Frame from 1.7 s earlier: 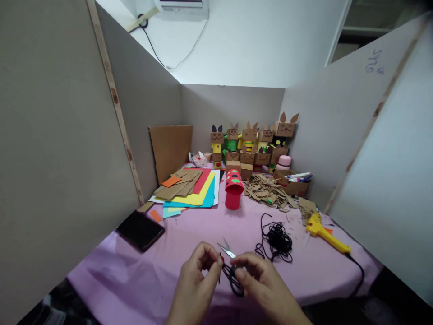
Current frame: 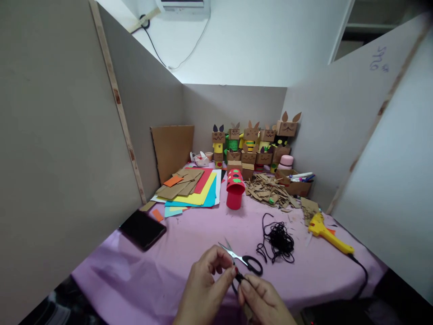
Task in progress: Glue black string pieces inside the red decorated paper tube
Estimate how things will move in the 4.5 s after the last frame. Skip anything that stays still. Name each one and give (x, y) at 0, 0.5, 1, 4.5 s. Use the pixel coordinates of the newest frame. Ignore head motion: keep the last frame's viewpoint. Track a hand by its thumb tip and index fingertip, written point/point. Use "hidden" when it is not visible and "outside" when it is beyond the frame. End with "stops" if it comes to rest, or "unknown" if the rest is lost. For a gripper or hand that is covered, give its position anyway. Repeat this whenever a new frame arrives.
bunch of black string pieces: (239, 279) (238, 272) (236, 290) (250, 265)
left hand: (233, 267)/(231, 269) (238, 275)/(240, 283) (239, 269)/(242, 286) (255, 266)/(250, 280)
right hand: (240, 282)/(237, 305) (238, 281)/(238, 307) (250, 279)/(239, 274) (253, 261)/(253, 268)

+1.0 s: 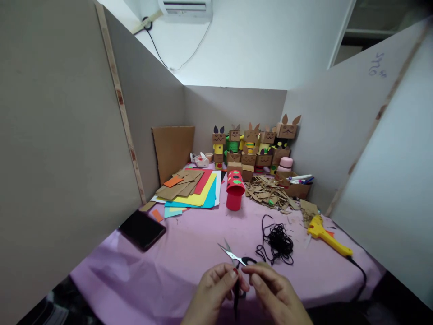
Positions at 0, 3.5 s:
bunch of black string pieces: (237, 291) (251, 266)
left hand: (240, 270)/(243, 287) (256, 267)/(251, 282)
right hand: (251, 281)/(240, 275) (254, 262)/(253, 269)

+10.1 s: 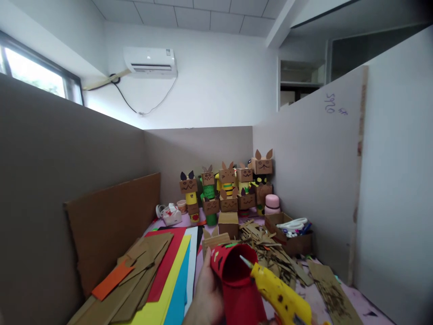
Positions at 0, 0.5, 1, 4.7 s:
left hand: (218, 245)/(232, 249) (217, 248)/(232, 247) (217, 250)/(232, 247) (212, 248)/(220, 251)

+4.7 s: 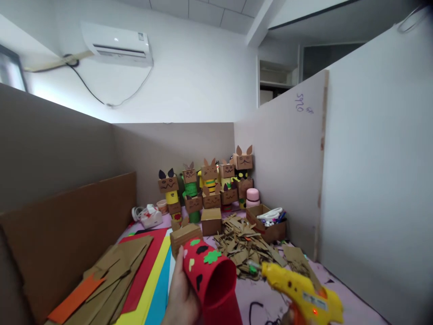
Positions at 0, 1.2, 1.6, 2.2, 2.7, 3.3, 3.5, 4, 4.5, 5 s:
red decorated paper tube: (207, 269) (204, 271) (195, 267) (195, 274) (197, 275) (195, 290) (195, 297) (195, 291) (197, 276) (193, 281)
yellow hot glue gun: hidden hidden (322, 290) (324, 316) outside stops
left hand: (192, 248)/(200, 250) (185, 251)/(193, 251) (183, 246)/(196, 243) (182, 245)/(194, 246) (178, 246)/(193, 248) (184, 249)/(204, 255) (186, 254)/(206, 261) (184, 248)/(204, 256) (188, 246)/(206, 252) (173, 262)/(184, 265)

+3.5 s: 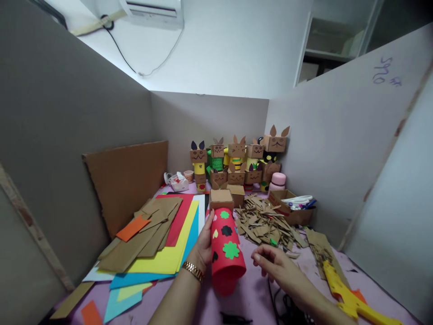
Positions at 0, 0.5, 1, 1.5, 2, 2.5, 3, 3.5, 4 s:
bunch of black string pieces: (235, 319) (235, 319) (234, 320) (233, 320) (243, 292) (242, 290) (240, 282) (233, 278) (232, 268)
red decorated paper tube: (226, 244) (226, 240) (225, 231) stops
left hand: (218, 212)/(235, 221) (216, 207)/(233, 217) (218, 206)/(232, 215) (206, 216)/(214, 220) (243, 300)/(248, 286) (243, 280)/(241, 291) (235, 268)/(237, 274) (232, 268)/(228, 275) (202, 241)/(201, 258)
right hand: (253, 254)/(254, 262) (253, 255)/(254, 263) (253, 266)/(254, 273) outside (253, 299)/(250, 301) (246, 276)/(250, 283) (236, 276)/(236, 291) (231, 280)/(233, 294) (227, 260)/(225, 273)

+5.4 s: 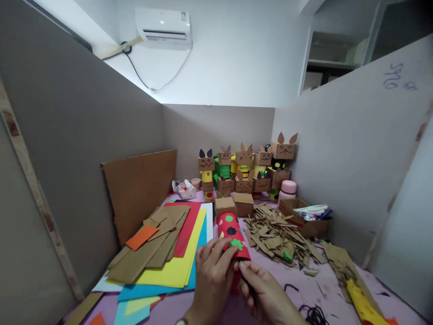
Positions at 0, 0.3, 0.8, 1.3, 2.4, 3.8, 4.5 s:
bunch of black string pieces: (249, 286) (249, 287) (249, 287) (249, 284) (243, 270) (238, 276) (238, 276)
left hand: (231, 259)/(238, 249) (233, 256)/(239, 252) (233, 256)/(239, 252) (233, 256)/(239, 252) (236, 262)/(240, 250) (234, 271)/(236, 247) (217, 292)/(220, 258)
right hand: (239, 259)/(234, 271) (239, 260)/(233, 271) (238, 261)/(232, 271) (239, 262)/(235, 272) (236, 270)/(230, 273) (249, 267)/(240, 246) (255, 279)/(248, 267)

